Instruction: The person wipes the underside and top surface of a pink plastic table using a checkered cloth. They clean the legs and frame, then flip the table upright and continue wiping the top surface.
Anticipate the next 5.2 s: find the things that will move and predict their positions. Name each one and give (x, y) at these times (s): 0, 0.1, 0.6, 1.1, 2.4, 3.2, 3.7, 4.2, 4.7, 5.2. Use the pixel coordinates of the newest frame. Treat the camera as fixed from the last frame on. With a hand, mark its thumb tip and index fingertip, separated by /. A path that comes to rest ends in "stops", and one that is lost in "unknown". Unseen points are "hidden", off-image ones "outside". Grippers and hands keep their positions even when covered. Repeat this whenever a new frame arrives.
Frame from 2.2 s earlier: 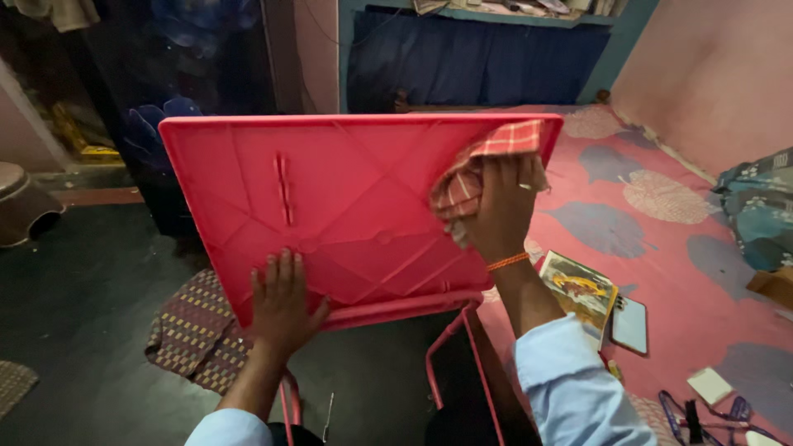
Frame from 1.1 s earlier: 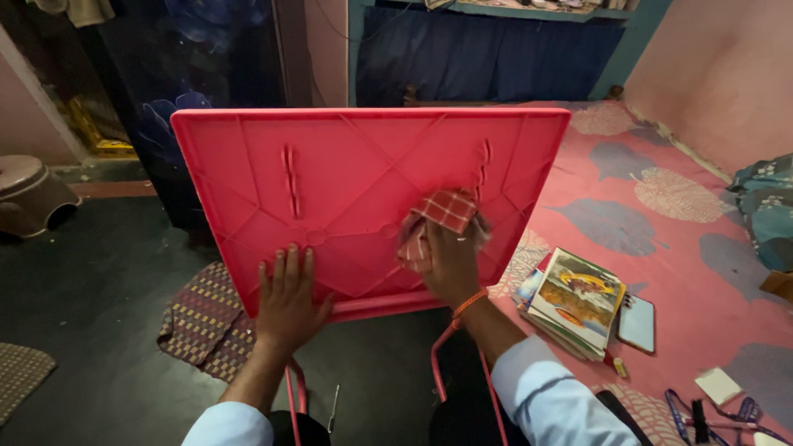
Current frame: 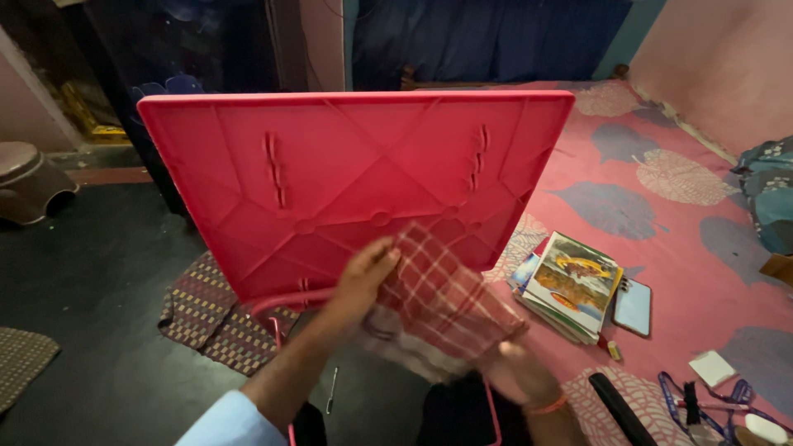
red checkered cloth: (434, 304) (423, 305) (481, 288) (507, 231) (493, 234) (496, 217) (496, 220) (494, 218) (490, 214) (489, 209)
left hand: (389, 259)/(399, 252) (422, 251)/(441, 243) (486, 211)/(490, 210) (478, 209)/(487, 217) (460, 201)/(474, 206) (463, 198)/(474, 213) (463, 197)/(474, 215) (463, 199)/(477, 210) (462, 198)/(474, 219) (464, 206)/(472, 219)
right hand: (503, 349)/(477, 301) (560, 300)/(513, 259) (505, 205)/(501, 211) (492, 171)/(501, 165) (482, 152)/(498, 157) (490, 128)/(499, 133) (487, 136)/(494, 135) (486, 132)/(487, 123) (481, 121)/(495, 108) (473, 124)/(491, 115)

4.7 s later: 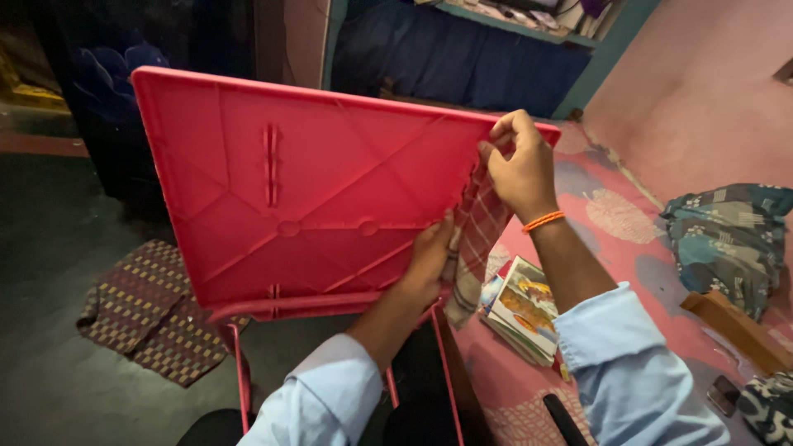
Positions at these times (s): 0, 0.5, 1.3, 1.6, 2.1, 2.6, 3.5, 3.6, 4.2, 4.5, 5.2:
red checkered cloth: (477, 235) (476, 230) (472, 233) (472, 228) (469, 236) (451, 294) (428, 271) (416, 254) (434, 236) (436, 227) (439, 228)
left hand: (448, 215)/(457, 238) (447, 224)/(454, 237) (448, 230)/(457, 240) (447, 230)/(451, 248) (444, 233)/(451, 246) (429, 249)/(434, 237) (470, 206)/(447, 212) (485, 180)/(463, 186) (493, 166)/(477, 168) (488, 156)/(471, 158) (491, 152)/(475, 158)
right hand: (482, 145)/(498, 135) (475, 146)/(494, 141) (471, 145)/(495, 147) (473, 136)/(492, 136) (473, 145)/(492, 151) (492, 215)/(505, 213) (469, 238)/(450, 234) (471, 220)/(454, 214) (472, 213)/(453, 206) (471, 213)/(455, 209) (473, 215)/(453, 212)

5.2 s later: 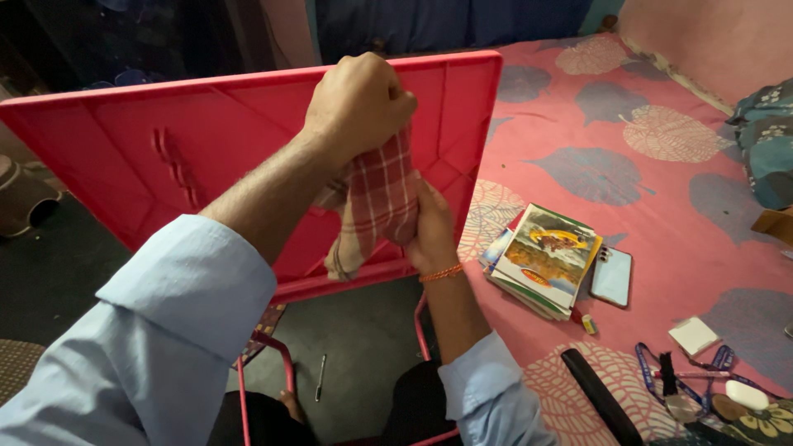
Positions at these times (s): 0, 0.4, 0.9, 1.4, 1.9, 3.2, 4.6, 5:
red checkered cloth: (375, 198) (373, 199) (373, 194) (367, 197) (369, 189) (354, 259) (214, 203) (155, 179)
left hand: (403, 100)/(390, 112) (402, 101)/(387, 112) (396, 91)/(380, 103) (401, 96)/(394, 101) (395, 87)/(364, 100) (300, 196)/(330, 191) (72, 140)/(45, 128) (69, 148)/(63, 133)
right hand: (419, 175)/(397, 176) (419, 179)/(403, 181) (386, 201)/(406, 168) (398, 203)/(404, 178) (404, 203)/(424, 176) (419, 246)/(434, 234) (209, 188)/(199, 150) (110, 196)/(91, 158)

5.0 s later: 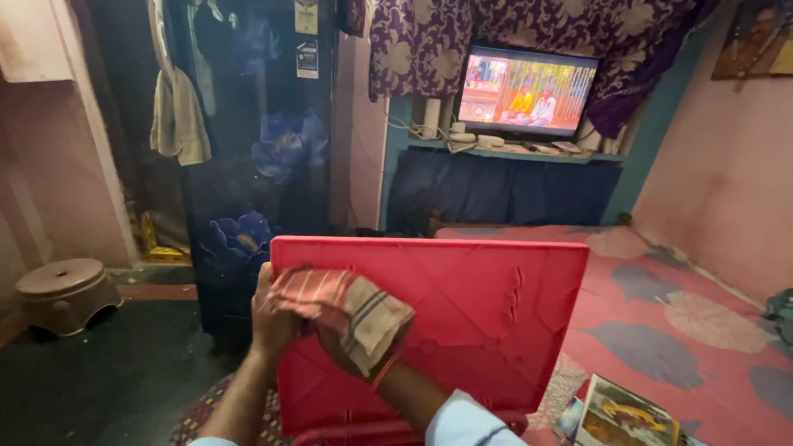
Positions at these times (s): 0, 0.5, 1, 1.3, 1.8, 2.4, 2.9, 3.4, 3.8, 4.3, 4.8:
red checkered cloth: (341, 310) (390, 303) (371, 344) (339, 330) (396, 313) (351, 378) (425, 416) (434, 384) (537, 355) (522, 364) (525, 381)
left hand: (298, 280)/(290, 269) (287, 276)/(292, 276) (282, 274)/(292, 273) (260, 299)/(290, 268) (297, 288)/(289, 288) (292, 291)/(286, 289) (298, 294)/(291, 291) (296, 295)/(286, 295) (300, 294)/(288, 294) (296, 288)/(283, 293) (463, 307)/(459, 249)
right hand: (308, 318)/(305, 289) (350, 321)/(348, 295) (334, 355)/(325, 334) (311, 346)/(301, 328) (374, 326)/(368, 310) (331, 376)/(318, 367) (402, 411)/(386, 408) (423, 367)/(410, 377) (512, 359)/(534, 338) (510, 378)/(517, 358) (511, 393)/(517, 375)

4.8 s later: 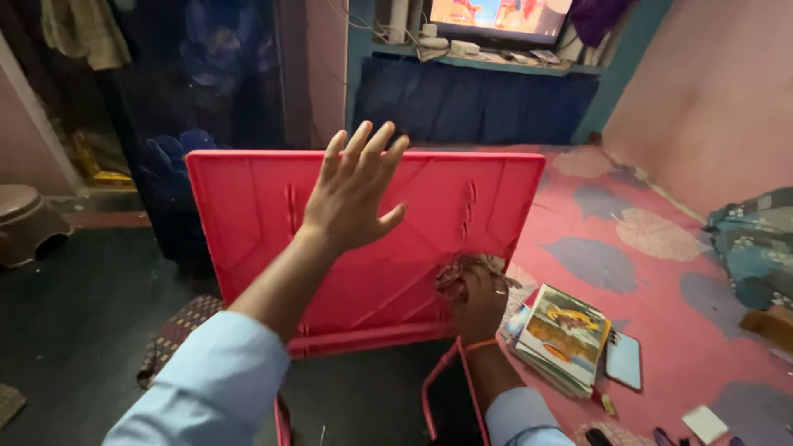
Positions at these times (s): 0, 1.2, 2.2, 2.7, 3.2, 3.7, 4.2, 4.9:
red checkered cloth: (471, 275) (494, 214) (373, 322) (376, 320) (378, 319) (430, 316) (370, 336) hidden
left hand: (404, 205)/(395, 139) (395, 180)/(387, 141) stops
right hand: (456, 286)/(463, 270) (487, 215)/(487, 185) (356, 347)/(356, 324) (235, 371)/(237, 340) (366, 338)/(369, 318) (417, 334)/(416, 308) (348, 358)/(340, 336) (276, 342)/(277, 325)

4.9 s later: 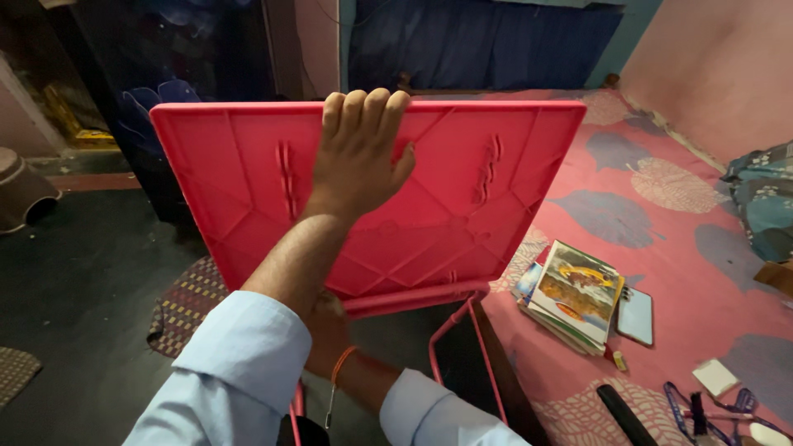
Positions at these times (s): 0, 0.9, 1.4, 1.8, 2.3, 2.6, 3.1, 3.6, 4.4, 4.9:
red checkered cloth: hidden (459, 290) (479, 285) (484, 281) (430, 295) (395, 305) (449, 285) (359, 299) (374, 301) (459, 294)
right hand: (280, 316)/(281, 299) (459, 308)/(451, 280) (476, 290)/(469, 281) (467, 304)/(470, 291) (422, 317)/(406, 288) (384, 336)/(376, 302) (449, 313)/(440, 280) (331, 336)/(325, 305) (375, 313)/(363, 293) (456, 311)/(458, 283)

